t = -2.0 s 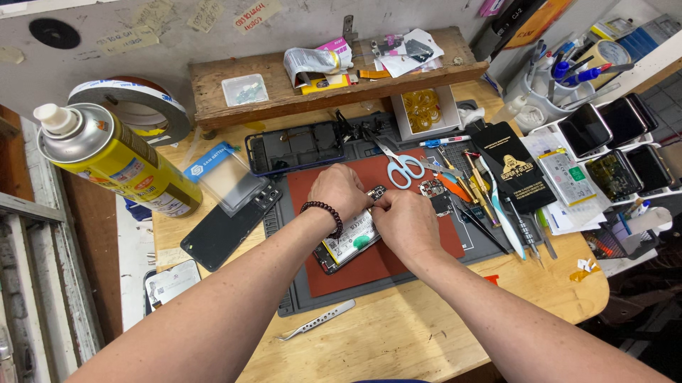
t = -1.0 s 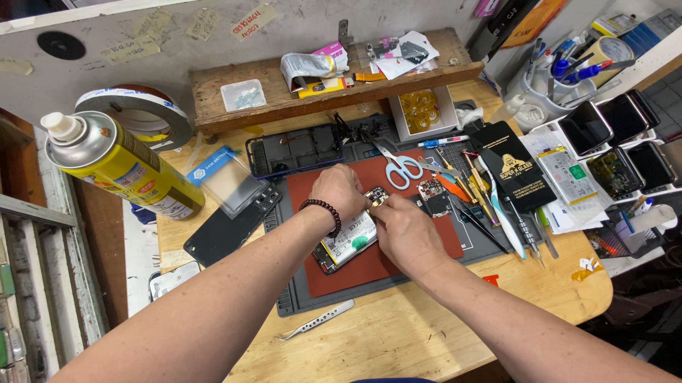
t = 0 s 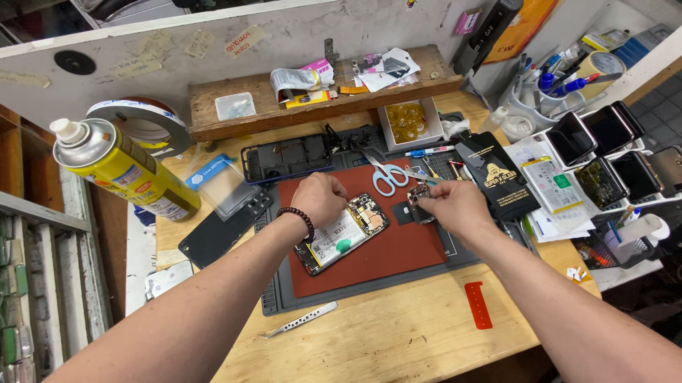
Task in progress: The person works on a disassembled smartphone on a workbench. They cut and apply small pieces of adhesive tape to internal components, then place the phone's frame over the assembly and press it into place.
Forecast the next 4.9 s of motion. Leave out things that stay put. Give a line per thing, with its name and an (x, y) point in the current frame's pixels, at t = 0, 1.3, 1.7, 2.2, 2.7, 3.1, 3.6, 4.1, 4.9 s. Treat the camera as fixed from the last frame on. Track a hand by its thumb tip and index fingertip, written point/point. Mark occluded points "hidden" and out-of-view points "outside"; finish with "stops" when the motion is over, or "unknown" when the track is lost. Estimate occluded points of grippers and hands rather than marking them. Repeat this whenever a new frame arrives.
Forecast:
black motherboard cover plate: (418, 204) (362, 211) (363, 210) (364, 213) (366, 211) (366, 210) (366, 211) (365, 213) (396, 192)
left hand: (342, 201)/(343, 199) (361, 228)/(350, 209) (366, 232)/(351, 210) (367, 230)/(352, 207) (371, 225)/(350, 199) (371, 226)/(348, 200) (367, 237)/(350, 203) (358, 236)/(340, 222) (364, 246)/(376, 233)
right hand: (416, 201)/(424, 201) (366, 212)/(380, 207) (367, 213)/(373, 193) (377, 218)/(367, 200) (387, 217)/(384, 208) (383, 220)/(380, 209) (382, 224)/(383, 208) (376, 230)/(383, 209) (408, 197)/(409, 193)

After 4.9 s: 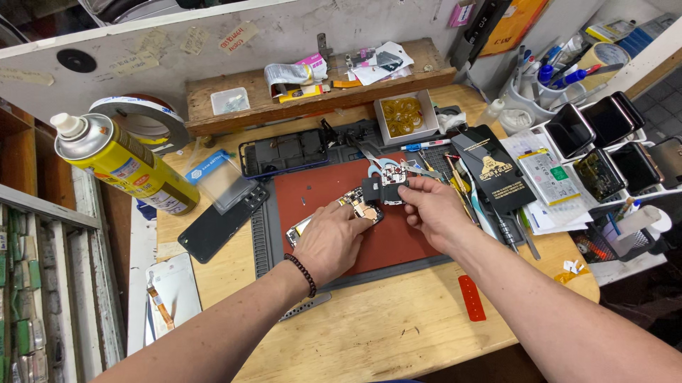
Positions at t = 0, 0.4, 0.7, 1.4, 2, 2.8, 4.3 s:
black motherboard cover plate: (389, 184) (390, 182) (387, 183) (359, 206) stops
left hand: (356, 237)/(368, 225) (354, 237)/(369, 224) (358, 224)/(361, 212) (335, 206)/(330, 189) (351, 214)/(338, 194) (350, 213)/(341, 196) (362, 221)/(345, 199)
right hand: (400, 189)/(402, 186) (402, 190)/(403, 186) (400, 190)/(400, 188) (370, 205)/(373, 201) (370, 206)/(374, 199) (368, 207)/(368, 191) (370, 216)/(354, 188)

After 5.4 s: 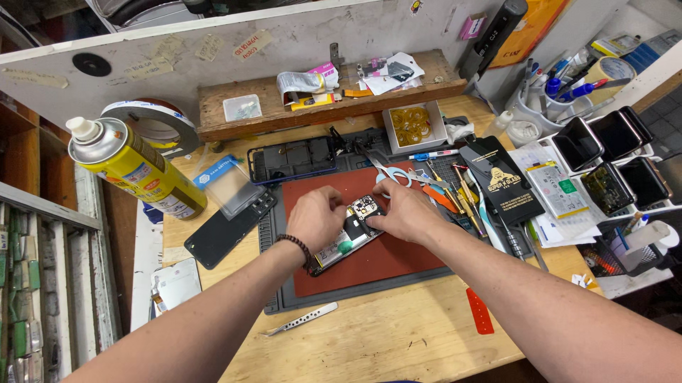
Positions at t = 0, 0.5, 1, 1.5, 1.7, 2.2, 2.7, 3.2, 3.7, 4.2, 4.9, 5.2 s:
left hand: (345, 208)/(343, 202) (353, 204)/(351, 202) (352, 210)/(351, 203) (354, 205)/(352, 202) (352, 206)/(350, 203) (351, 204)/(351, 203) (352, 206)/(353, 203) (356, 205)/(353, 204) (353, 204)/(351, 204) (354, 207)/(351, 203) (352, 206)/(352, 201) (298, 221)/(299, 217)
right hand: (369, 223)/(379, 192) (368, 223)/(381, 202) (361, 213)/(380, 202) (359, 213)/(379, 200) (359, 212)/(379, 201) (362, 215)/(382, 203) (374, 219)/(378, 204) (370, 223)/(382, 204) (370, 227)/(383, 204) (374, 229)/(382, 204) (381, 230)/(381, 207) (381, 229)/(379, 208)

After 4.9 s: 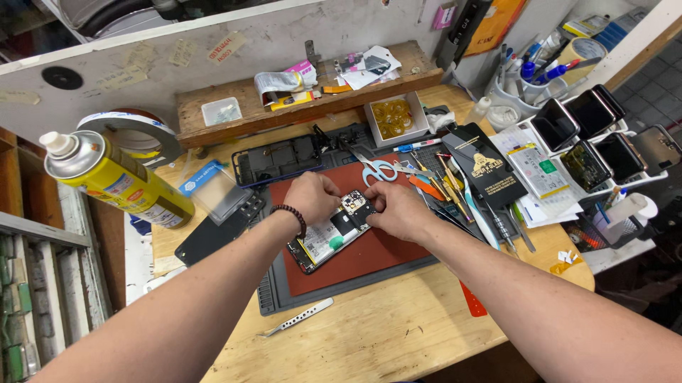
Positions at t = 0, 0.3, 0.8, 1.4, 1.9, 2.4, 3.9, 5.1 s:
black motherboard cover plate: (356, 209) (353, 210) (356, 213) (356, 213) (356, 213) (348, 207) (382, 221) (394, 200)
blue phone frame: (278, 161) (278, 161) (279, 161) (306, 202) (313, 202) (293, 206) (324, 203) (340, 215)
left hand: (340, 202)/(339, 197) (287, 220)/(288, 217) (263, 186)/(267, 183) (293, 237)/(295, 238) (307, 236)/(308, 237) (284, 234)/(286, 234) (320, 209)/(318, 217) (337, 237)/(337, 217)
right hand: (370, 223)/(369, 201) (370, 222)/(367, 202) (380, 219)/(376, 203) (377, 197)/(372, 191) (368, 203)/(372, 194) (345, 211)/(353, 193) (380, 205)/(384, 195) (363, 226)/(343, 206)

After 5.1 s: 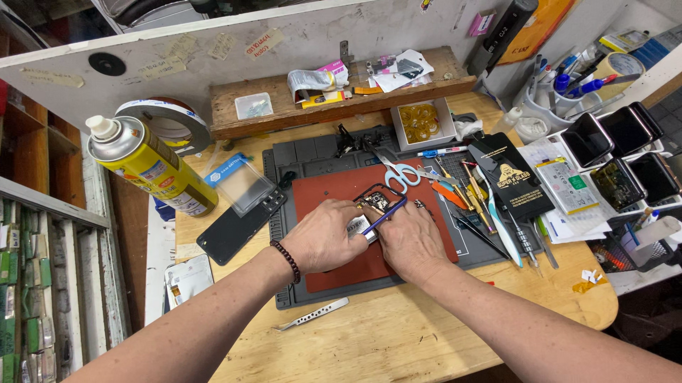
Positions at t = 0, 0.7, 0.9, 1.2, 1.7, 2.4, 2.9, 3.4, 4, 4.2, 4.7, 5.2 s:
black motherboard cover plate: (420, 206) (420, 206) (420, 206) (420, 206) (420, 206) (414, 218) (397, 211) (373, 211) stops
left hand: (361, 238)/(360, 218) (359, 248)/(354, 217) (358, 249)/(352, 219) (358, 247)/(352, 219) (358, 246)/(351, 221) (365, 242)/(358, 212) (366, 240)/(359, 206) (362, 242)/(354, 210) (362, 242)/(357, 218) (365, 241)/(358, 214) (367, 251)/(358, 210) (371, 258)/(356, 196)
right hand: (385, 229)/(366, 208) (382, 228)/(367, 209) (380, 228)/(367, 208) (378, 225)/(367, 210) (377, 224)/(366, 209) (411, 233)/(431, 214) (410, 209)/(414, 205) (384, 212)/(390, 208) (383, 213)/(383, 196) (381, 212)/(375, 193) (380, 210)/(396, 202) (408, 216)/(398, 192)

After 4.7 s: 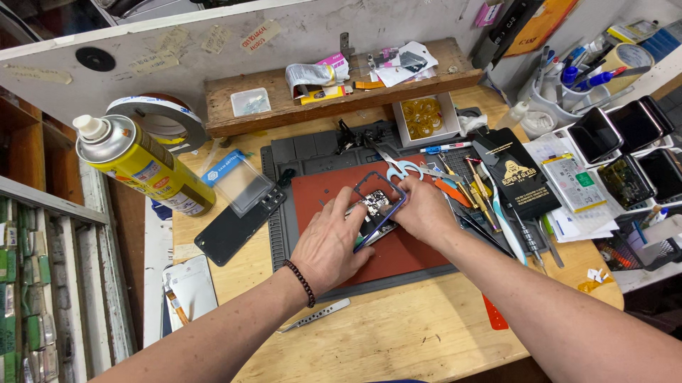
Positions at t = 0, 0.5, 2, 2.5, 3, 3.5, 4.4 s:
opened smartphone with white battery: (362, 224) (362, 223) (352, 231) (349, 224) (343, 226) stops
blue phone frame: (364, 213) (364, 220) (352, 231) (349, 225) (343, 227) stops
left hand: (369, 253)/(360, 210) (373, 260)/(358, 196) (335, 279)/(308, 227) (326, 259)/(308, 217) (325, 259)/(303, 210) (317, 260)/(297, 213) (320, 262)/(296, 215)
right hand: (382, 209)/(398, 201) (411, 216)/(400, 191) (389, 247)/(370, 190) (384, 242)/(375, 185) (347, 253)/(332, 194) (340, 257)/(328, 206) (340, 256)/(324, 206)

